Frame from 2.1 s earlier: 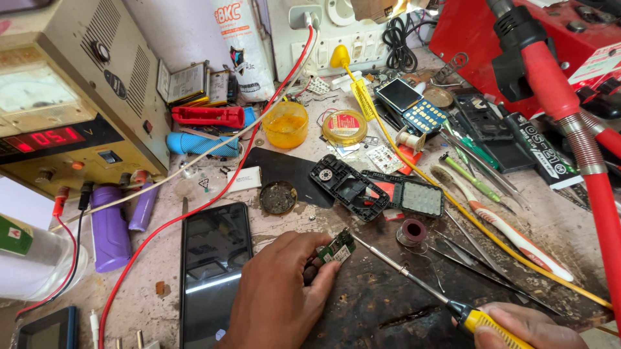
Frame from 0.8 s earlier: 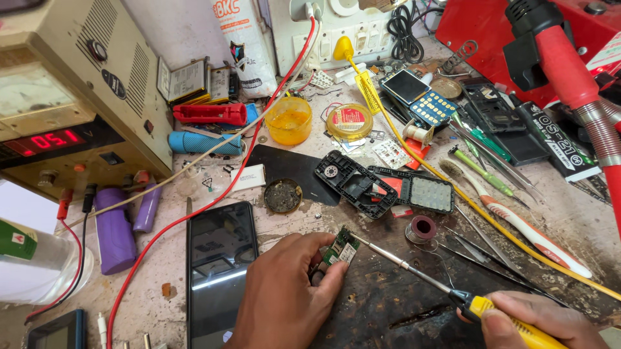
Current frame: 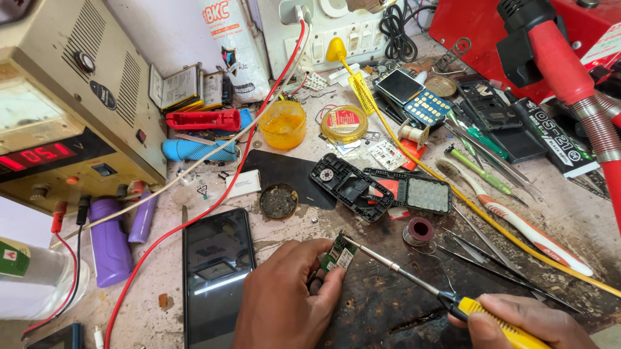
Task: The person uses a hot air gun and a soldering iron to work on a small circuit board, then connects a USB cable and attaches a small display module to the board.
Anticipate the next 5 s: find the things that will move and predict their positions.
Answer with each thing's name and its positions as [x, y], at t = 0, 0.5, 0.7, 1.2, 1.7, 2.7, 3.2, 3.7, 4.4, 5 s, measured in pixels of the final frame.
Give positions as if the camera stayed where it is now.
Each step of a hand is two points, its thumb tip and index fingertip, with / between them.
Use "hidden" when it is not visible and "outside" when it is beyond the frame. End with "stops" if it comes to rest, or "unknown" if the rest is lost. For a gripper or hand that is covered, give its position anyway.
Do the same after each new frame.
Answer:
left hand: [339, 272]/[330, 237] [338, 271]/[329, 236] [338, 270]/[330, 237] [339, 272]/[329, 239] [343, 282]/[327, 243] stops
right hand: [476, 309]/[495, 293] [482, 309]/[498, 298] [480, 311]/[498, 297] [481, 309]/[497, 299] [489, 316]/[502, 303] [474, 308]/[496, 300] [485, 311]/[502, 299] [484, 306]/[491, 307] [485, 304]/[489, 304] [490, 302]/[499, 301]

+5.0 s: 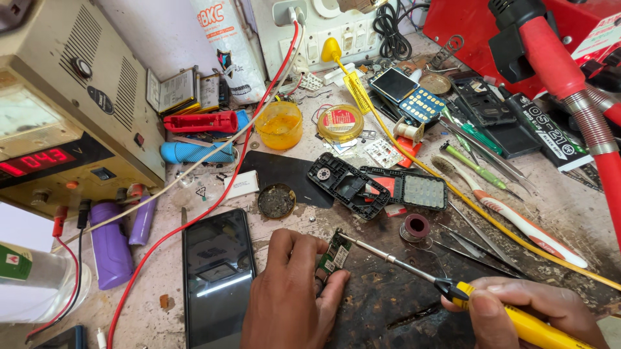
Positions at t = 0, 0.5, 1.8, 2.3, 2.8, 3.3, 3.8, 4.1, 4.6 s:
small green circuit board: [334, 256] [333, 256] [333, 255] [332, 256] [333, 256] [333, 256] [330, 264] [343, 272] [353, 306]
yellow-handled soldering iron: [457, 293] [455, 290] [451, 294] [450, 292] [458, 293] [454, 292] [499, 289] [479, 278] [371, 259]
left hand: [344, 278]/[325, 243] [342, 278]/[323, 245] [342, 278]/[322, 245] [342, 278]/[322, 245] [343, 279]/[321, 247] [344, 279]/[320, 245] [352, 281]/[320, 235] [343, 286]/[329, 237] [363, 323]/[324, 222]
right hand: [486, 297]/[495, 297] [483, 290]/[484, 300] [478, 301]/[480, 300] [473, 294]/[477, 298] [494, 295]/[493, 302] [489, 302]/[497, 304] [527, 302]/[513, 299] [460, 330]/[453, 286] [371, 333]/[375, 291]

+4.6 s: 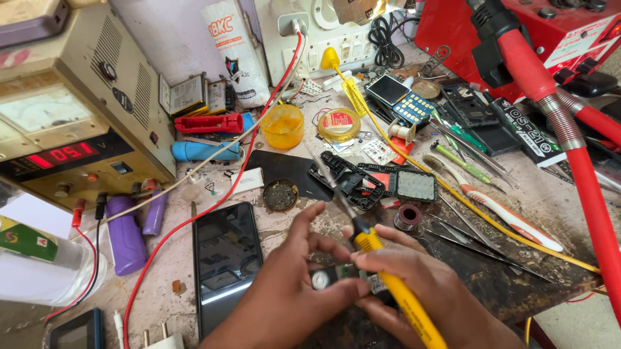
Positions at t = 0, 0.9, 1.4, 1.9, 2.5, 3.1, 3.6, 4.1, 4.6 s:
small green circuit board: [351, 279] [330, 238] [328, 238] [339, 251] [350, 315] [323, 312] [309, 323] [302, 321] [318, 274]
yellow-handled soldering iron: [367, 238] [461, 232] [490, 269] [506, 266] [478, 272] [460, 297] [466, 296] [462, 292] [465, 288]
left hand: [360, 292]/[325, 208] [329, 239]/[337, 207] [335, 254]/[335, 201] [360, 274]/[347, 226] [338, 332]/[352, 299] outside/[327, 326] outside/[294, 313] [295, 341]/[266, 283] [321, 288]/[305, 251]
right hand: [367, 305]/[370, 263] [471, 253]/[481, 229] [517, 276]/[516, 270] [533, 276]/[535, 271] [502, 275]/[511, 271] [488, 296]/[494, 292] [494, 293]/[497, 288] [490, 290]/[492, 282] [496, 293]/[497, 285]

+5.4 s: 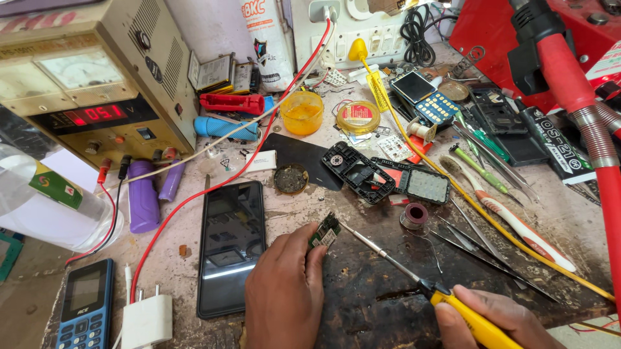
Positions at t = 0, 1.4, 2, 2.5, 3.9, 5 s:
yellow-handled soldering iron: [436, 295] [427, 287] [425, 285] stops
right hand: [449, 301]/[467, 290] [436, 293]/[450, 281] [433, 295]/[448, 282] [432, 293]/[448, 282] [433, 289]/[450, 279] [435, 288]/[451, 278]

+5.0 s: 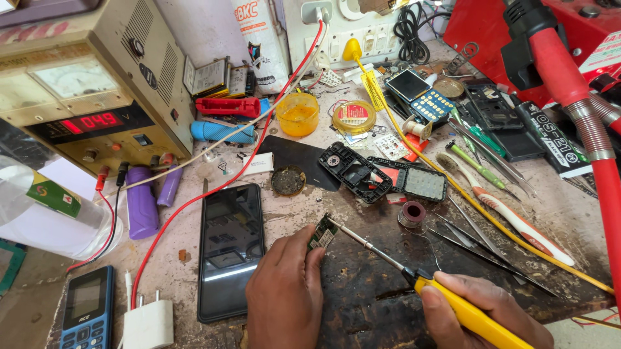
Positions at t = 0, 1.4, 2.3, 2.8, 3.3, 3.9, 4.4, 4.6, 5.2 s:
yellow-handled soldering iron: [420, 281] [420, 283] [421, 283] [421, 282] [418, 281] [444, 273] [423, 278] stops
right hand: [432, 287]/[448, 276] [434, 294]/[447, 281] [434, 289]/[449, 277] [435, 288]/[451, 275] [430, 287]/[446, 274] [460, 280]/[471, 265] [435, 284]/[451, 273] stops

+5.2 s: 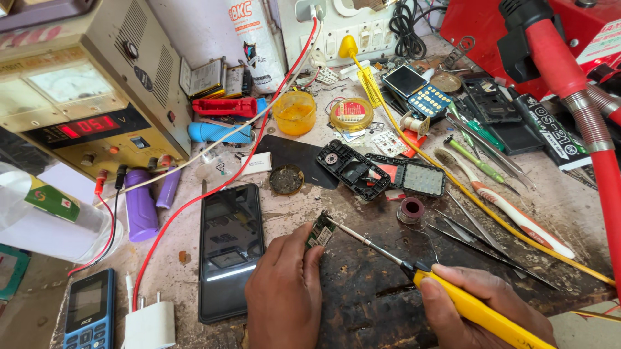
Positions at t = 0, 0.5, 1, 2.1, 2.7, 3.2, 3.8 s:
small green circuit board: [321, 233] [320, 232] [321, 232] [321, 233] [318, 233] [310, 239] [343, 250]
yellow-handled soldering iron: [418, 275] [417, 275] [416, 274] [420, 270] [445, 262] [502, 267] [496, 258]
left hand: [318, 250]/[306, 224] [318, 251]/[305, 225] [319, 250]/[306, 224] [319, 251]/[307, 225] [318, 250]/[305, 222] [308, 248]/[295, 220] [346, 266]/[319, 227]
right hand: [429, 280]/[447, 267] [427, 283]/[445, 267] [427, 283]/[445, 267] [435, 277]/[449, 263] [464, 266]/[465, 260] [537, 278]/[523, 270] [530, 269]/[518, 261]

